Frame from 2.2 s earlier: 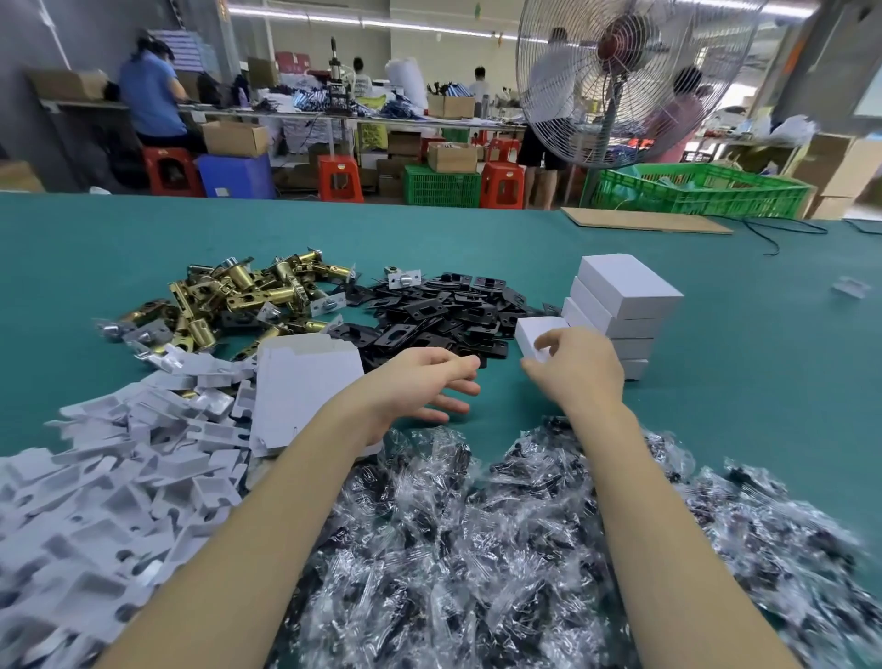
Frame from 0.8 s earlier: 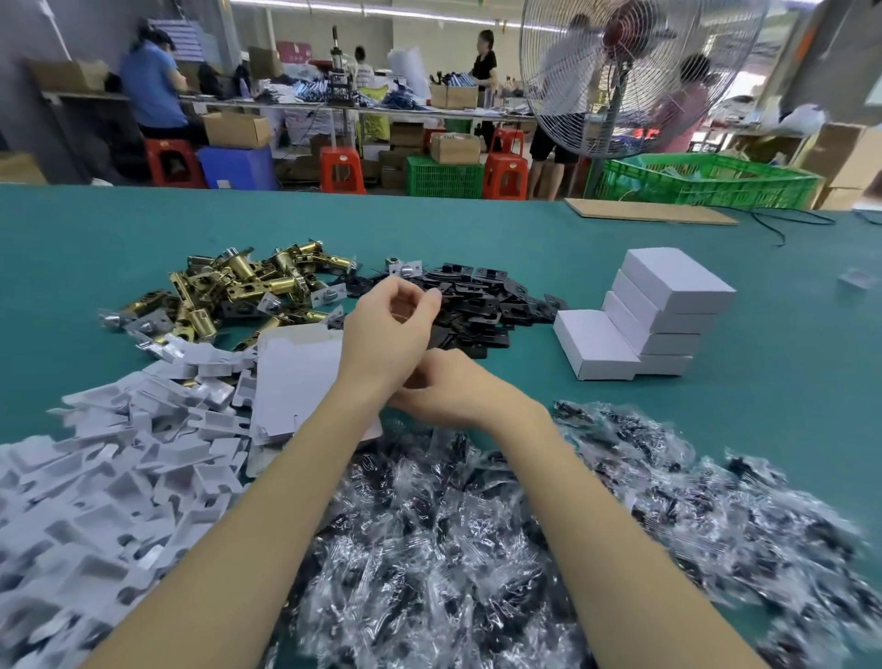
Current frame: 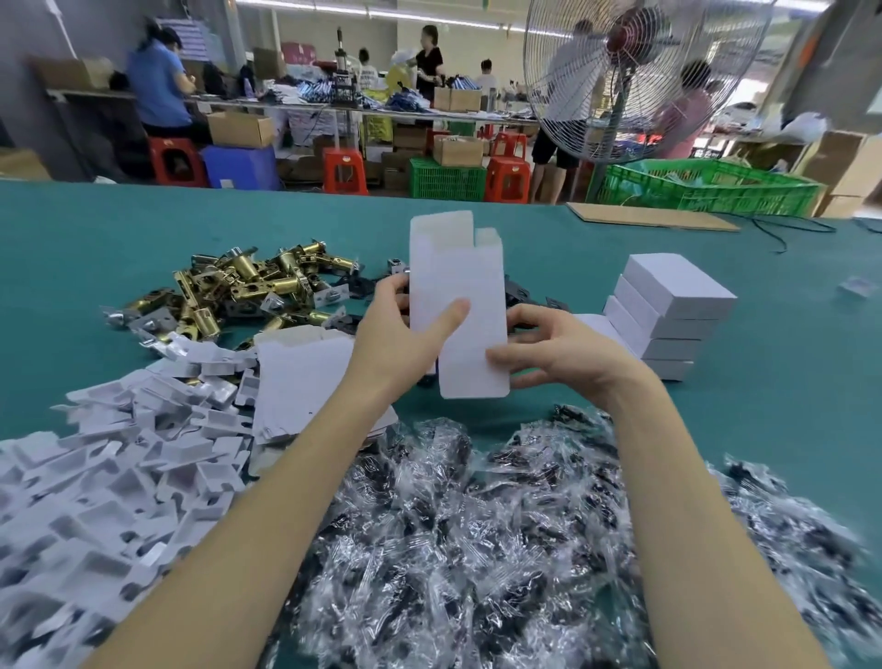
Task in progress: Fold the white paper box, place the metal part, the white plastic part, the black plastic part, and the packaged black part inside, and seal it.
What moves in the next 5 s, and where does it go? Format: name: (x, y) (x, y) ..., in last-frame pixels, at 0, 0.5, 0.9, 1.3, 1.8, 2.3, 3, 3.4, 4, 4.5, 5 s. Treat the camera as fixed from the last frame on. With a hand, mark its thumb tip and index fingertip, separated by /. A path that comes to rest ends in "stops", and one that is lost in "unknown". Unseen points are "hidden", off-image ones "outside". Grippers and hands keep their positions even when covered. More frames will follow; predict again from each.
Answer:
white folding paper box: (462, 306) (473, 298) (484, 297) (480, 310) (473, 311) (467, 316) (461, 337) (464, 337) (490, 340) (490, 348) (489, 352)
left hand: (464, 297)/(416, 275) (512, 349)/(439, 265) (499, 340)/(470, 280) (518, 329)/(473, 288) (461, 316)/(443, 284) (446, 297)/(446, 243) (434, 275)/(438, 264) (437, 262)/(440, 257) (439, 275)/(451, 258) (439, 275)/(457, 262) (454, 281)/(468, 268)
right hand: (489, 355)/(487, 339) (486, 281)/(475, 281) (526, 272)/(538, 292) (478, 306)/(496, 288) (485, 282)/(516, 225) (488, 285)/(503, 259) (471, 308)/(484, 276) (468, 301)/(477, 260) (478, 268)/(484, 255) (484, 265)/(470, 244) (485, 264)/(465, 266)

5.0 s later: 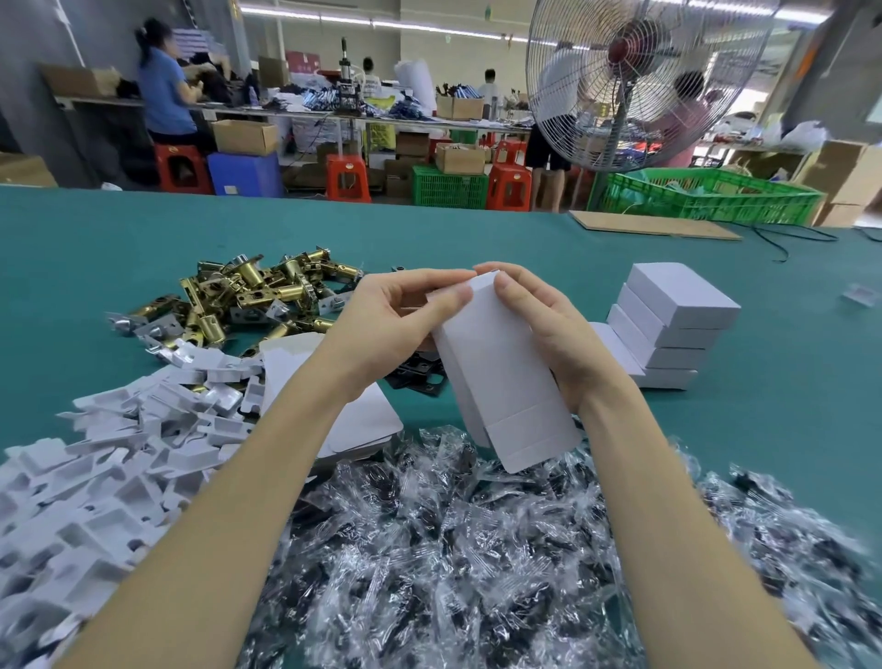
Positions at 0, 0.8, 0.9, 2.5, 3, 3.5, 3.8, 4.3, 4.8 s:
white folding paper box: (498, 361) (481, 331) (463, 347) (483, 334) (481, 343) (480, 352) (477, 359) stops
brass metal latch: hidden hidden hidden hidden hidden (315, 231) (466, 208) (501, 275) (503, 290)
left hand: (462, 291)/(475, 278) (423, 292)/(446, 303) (416, 304)/(442, 325) (429, 377)/(432, 358) unknown
right hand: (493, 274)/(473, 276) (469, 323)/(460, 290) (460, 354)/(450, 312) (320, 302)/(338, 317) unknown

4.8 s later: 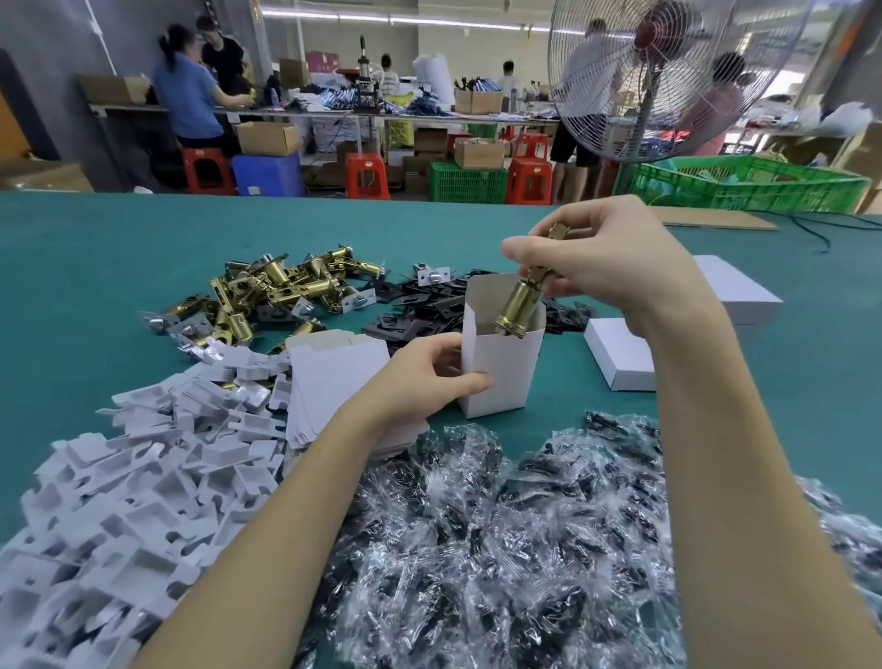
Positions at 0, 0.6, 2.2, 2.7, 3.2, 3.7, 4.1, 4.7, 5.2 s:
white folding paper box: (500, 359) (499, 364) (508, 331) (507, 347) (506, 363) (501, 357) stops
brass metal latch: (531, 286) (483, 301) hidden hidden hidden hidden hidden hidden hidden
white plastic part: hidden hidden hidden hidden (387, 278) (523, 300) hidden hidden hidden
left hand: (491, 379)/(496, 349) (489, 384)/(493, 353) (456, 371)/(462, 351) unknown
right hand: (506, 242)/(523, 249) (470, 303)/(477, 299) (336, 338)/(325, 348) (261, 365)/(249, 358) (383, 267)/(395, 287) (537, 301)/(526, 293) (524, 310)/(510, 322) (566, 279)/(544, 274) (525, 369)/(519, 368)

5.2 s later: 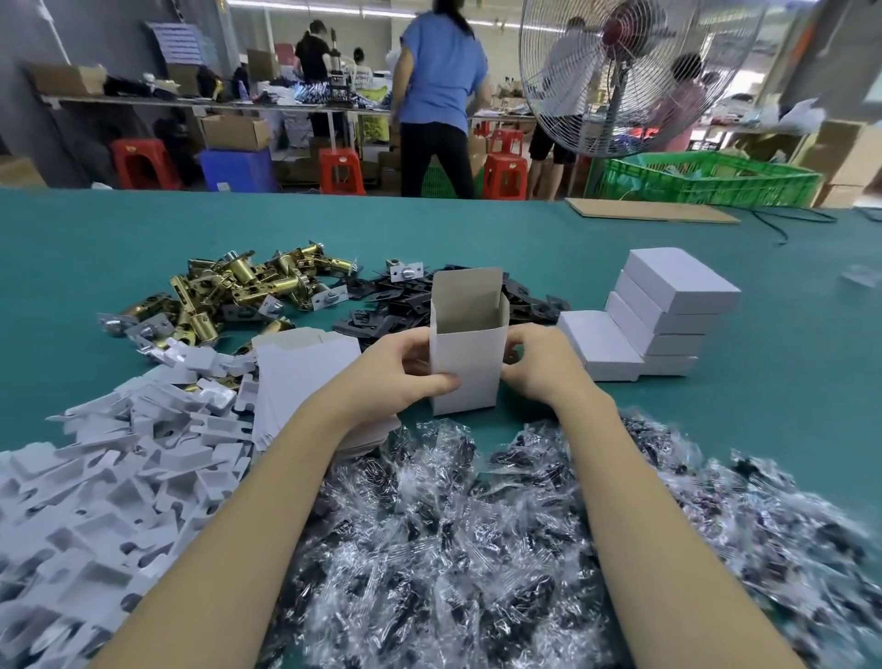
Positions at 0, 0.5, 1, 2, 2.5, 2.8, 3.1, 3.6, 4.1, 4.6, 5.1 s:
black plastic plate: hidden (537, 275) (489, 259) hidden hidden hidden hidden hidden hidden hidden hidden
black part in clear bag: hidden hidden hidden hidden hidden hidden (501, 469) (500, 466) (479, 296) hidden hidden
right hand: (497, 363)/(491, 362) (536, 275)/(540, 254) (497, 254)/(501, 244) (503, 306)/(467, 326) (508, 315)/(464, 331) (486, 336)/(487, 351) (478, 467)/(487, 447) (487, 474)/(490, 454) (474, 272)/(478, 275) (500, 285)/(459, 296) (511, 267)/(506, 271)

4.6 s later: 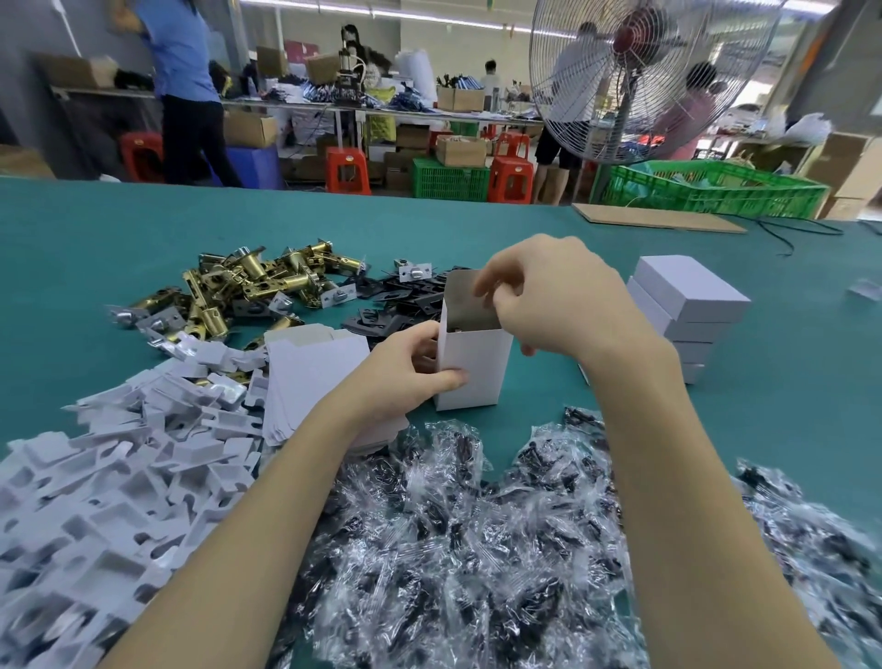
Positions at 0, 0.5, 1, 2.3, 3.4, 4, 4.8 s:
left hand: (466, 375)/(470, 338) (467, 364)/(465, 340) (463, 320)/(463, 320) (460, 312)/(460, 306) (430, 316)/(467, 303) (464, 332)/(471, 313) (463, 331)/(464, 306)
right hand: (516, 288)/(474, 298) (526, 270)/(521, 275) (489, 317)/(481, 316) (508, 314)/(475, 311) (490, 321)/(476, 307) (489, 317)/(476, 303) (489, 337)/(475, 315)

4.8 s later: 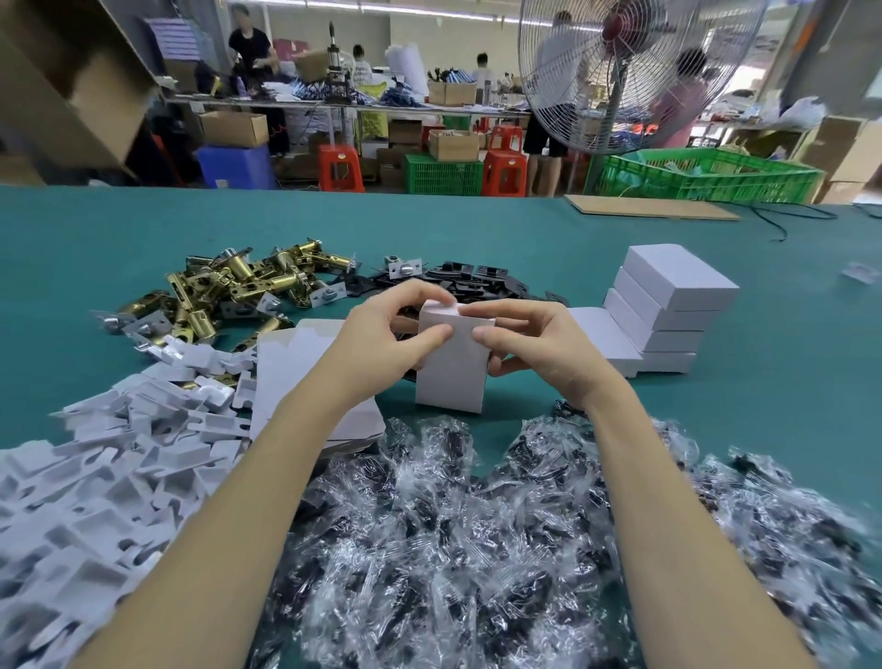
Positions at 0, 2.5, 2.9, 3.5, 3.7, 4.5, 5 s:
white folding paper box: (453, 360) (575, 332) stops
white folding paper box: (306, 377) (306, 377) (306, 377) (438, 290) (473, 271) (460, 289) (470, 287)
left hand: (449, 327)/(449, 301) (492, 405)/(483, 403) unknown
right hand: (475, 332)/(460, 310) (472, 353)/(469, 367) (353, 360)/(363, 392) (464, 306)/(460, 290) (491, 318)/(508, 273) (466, 260)/(479, 284) (498, 271)/(506, 290)

